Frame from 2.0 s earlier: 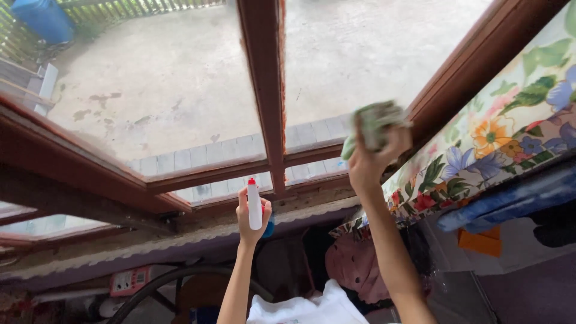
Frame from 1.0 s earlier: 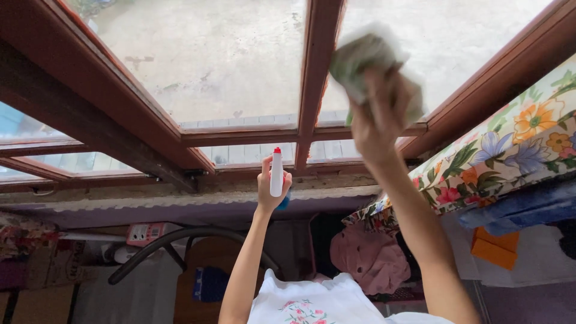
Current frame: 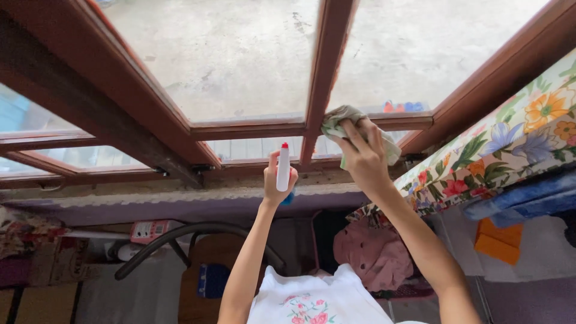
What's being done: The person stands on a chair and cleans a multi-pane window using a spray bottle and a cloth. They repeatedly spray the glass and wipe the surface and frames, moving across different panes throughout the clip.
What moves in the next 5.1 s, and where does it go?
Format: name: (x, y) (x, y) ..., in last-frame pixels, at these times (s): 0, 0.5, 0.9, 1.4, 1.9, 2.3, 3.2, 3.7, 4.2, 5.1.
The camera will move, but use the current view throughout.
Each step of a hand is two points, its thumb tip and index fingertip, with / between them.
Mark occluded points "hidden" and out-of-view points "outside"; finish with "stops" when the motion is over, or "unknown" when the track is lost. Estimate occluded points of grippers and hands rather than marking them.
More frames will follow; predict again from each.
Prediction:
spray bottle with white and red head and blue liquid: (284, 176) (232, 150) (200, 138) (196, 171) (199, 182) (207, 181) (210, 180) stops
light green cloth: (356, 133) (305, 141) (270, 110) (272, 103) (272, 78) (263, 116) (199, 68) (217, 107) (301, 122) (300, 86)
left hand: (296, 170)/(288, 152) (249, 143)/(234, 118) (215, 125)/(194, 98) (209, 160)/(188, 140) (211, 175)/(193, 160) (218, 174)/(204, 159) (221, 174)/(207, 159) stops
right hand: (340, 136)/(338, 141) (296, 149)/(290, 153) (248, 123)/(253, 119) (249, 119)/(250, 113) (256, 83)/(247, 83) (237, 129)/(240, 131) (178, 77)/(179, 79) (198, 113)/(200, 118) (292, 134)/(292, 118) (286, 91)/(290, 74)

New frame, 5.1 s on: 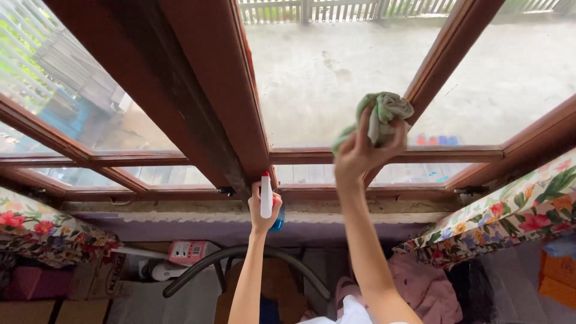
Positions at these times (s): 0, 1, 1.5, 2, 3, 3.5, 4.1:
spray bottle with white and red head and blue liquid: (269, 203) (268, 204) (265, 204) (266, 204) (270, 263) (266, 274) (240, 240)
light green cloth: (378, 120) (390, 94) (398, 89) (400, 82) (351, 160) (349, 234) (296, 219)
left hand: (278, 197)/(266, 182) (278, 196)/(266, 181) (276, 195)/(264, 180) (276, 195)/(262, 181) (280, 247)/(264, 240) (276, 262)/(259, 251) (253, 232)/(240, 217)
right hand: (363, 123)/(370, 109) (377, 108)/(377, 75) (382, 94)/(396, 72) (387, 95)/(380, 63) (339, 166)/(337, 155) (348, 228)/(342, 209) (300, 205)/(306, 183)

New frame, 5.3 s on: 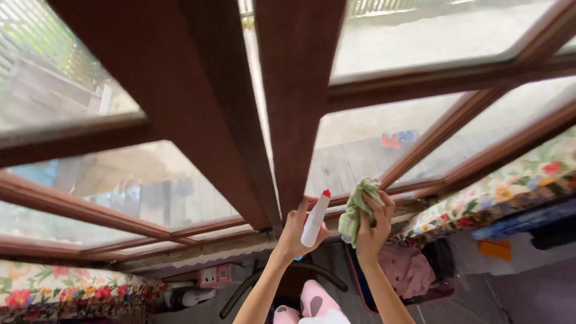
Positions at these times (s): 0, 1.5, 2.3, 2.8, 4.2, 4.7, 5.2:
spray bottle with white and red head and blue liquid: (311, 225) (349, 140) (296, 174) (301, 182) (295, 215) (290, 216) (297, 214)
light green cloth: (362, 209) (487, 57) outside outside (405, 16) (386, 74) (341, 159)
left hand: (323, 230)/(322, 203) (379, 133)/(357, 87) (324, 165)/(290, 129) (329, 171)/(300, 138) (319, 207)/(296, 178) (305, 213)/(289, 180) (309, 214)/(296, 191)
right hand: (366, 202)/(363, 192) (463, 58)/(462, 31) (510, 26)/outside outside (364, 39)/outside (356, 77)/(385, 55) (339, 157)/(347, 141)

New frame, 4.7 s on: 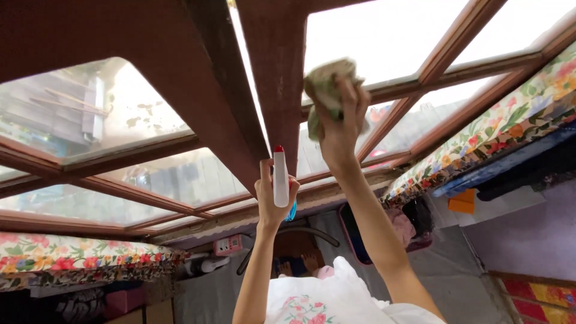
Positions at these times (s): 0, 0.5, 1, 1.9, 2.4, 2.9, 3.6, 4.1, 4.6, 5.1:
spray bottle with white and red head and blue liquid: (283, 184) (289, 184) (282, 186) (277, 189) (274, 192) (281, 190) (277, 194) (280, 194) (331, 176) (400, 147)
light green cloth: (333, 95) (320, 141) (343, 136) (326, 144) (311, 166) (336, 133) (327, 171) (342, 131) (364, 177) (422, 166)
left hand: (293, 182)/(281, 161) (297, 183)/(287, 168) (291, 181)/(281, 164) (283, 187)/(279, 172) (282, 188)/(278, 175) (291, 188)/(286, 174) (287, 190)/(283, 175) (288, 191)/(286, 176) (342, 180)/(339, 159) (414, 150)/(415, 127)
right hand: (317, 95)/(330, 85) (319, 140)/(324, 128) (316, 133)/(329, 132) (315, 148)/(327, 136) (306, 166)/(322, 156) (325, 136)/(329, 128) (331, 171)/(346, 161) (336, 137)/(358, 121) (372, 173)/(381, 161) (424, 166)/(442, 151)

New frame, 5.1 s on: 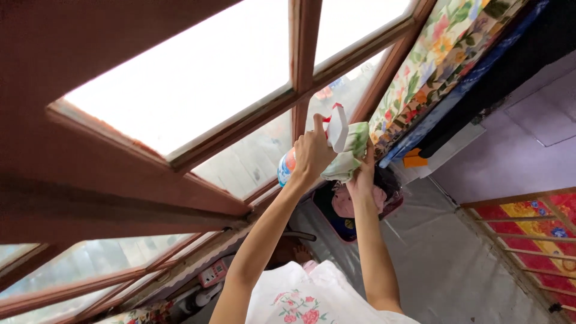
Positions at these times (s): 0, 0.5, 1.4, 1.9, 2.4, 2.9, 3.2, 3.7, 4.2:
spray bottle with white and red head and blue liquid: (317, 146) (312, 149) (295, 164) (294, 167) (289, 171) (296, 167) (301, 160) (300, 159) (296, 156)
light green cloth: (349, 153) (339, 116) (335, 98) (323, 109) (326, 106) (325, 103) (377, 71) stops
left hand: (332, 145)/(324, 122) (322, 152)/(313, 132) (306, 163)/(294, 144) (305, 164)/(292, 148) (301, 167)/(287, 150) (308, 163)/(295, 146) (315, 162)/(302, 142) (316, 160)/(302, 139) (310, 156)/(297, 136)
right hand: (351, 153)/(363, 133) (334, 118)/(352, 98) (330, 104)/(347, 83) (320, 120)/(311, 109) (318, 112)/(309, 107) (324, 108)/(315, 101) (376, 75)/(374, 62) stops

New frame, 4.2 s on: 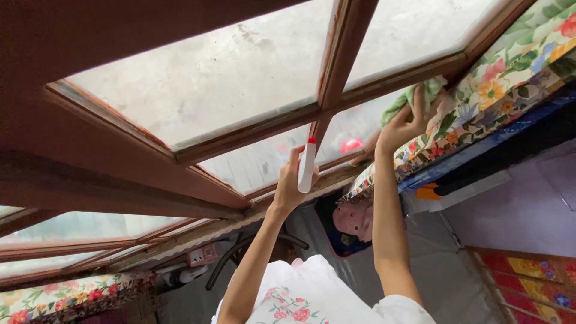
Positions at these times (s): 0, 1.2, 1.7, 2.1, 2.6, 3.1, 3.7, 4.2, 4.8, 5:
spray bottle with white and red head and blue liquid: (306, 168) (302, 176) (296, 181) (296, 181) (302, 178) (297, 174) (287, 182) (280, 189) (299, 188) (300, 186)
light green cloth: (412, 99) (384, 105) (348, 140) (360, 135) (401, 102) (366, 139) (353, 132) (355, 116) (345, 154) (373, 127)
left hand: (321, 172)/(312, 148) (315, 175)/(305, 154) (310, 179)/(301, 159) (308, 180)/(301, 159) (315, 177)/(308, 157) (310, 171)/(303, 152) (299, 178)/(291, 160) (292, 186)/(284, 168) (310, 185)/(307, 170) (311, 186)/(308, 169)
right hand: (406, 102)/(407, 86) (381, 113)/(400, 92) (346, 141)/(369, 125) (358, 137)/(376, 121) (402, 106)/(428, 79) (370, 141)/(385, 128) (349, 136)/(368, 119) (339, 126)/(366, 102) (348, 155)/(368, 138) (368, 135)/(392, 115)

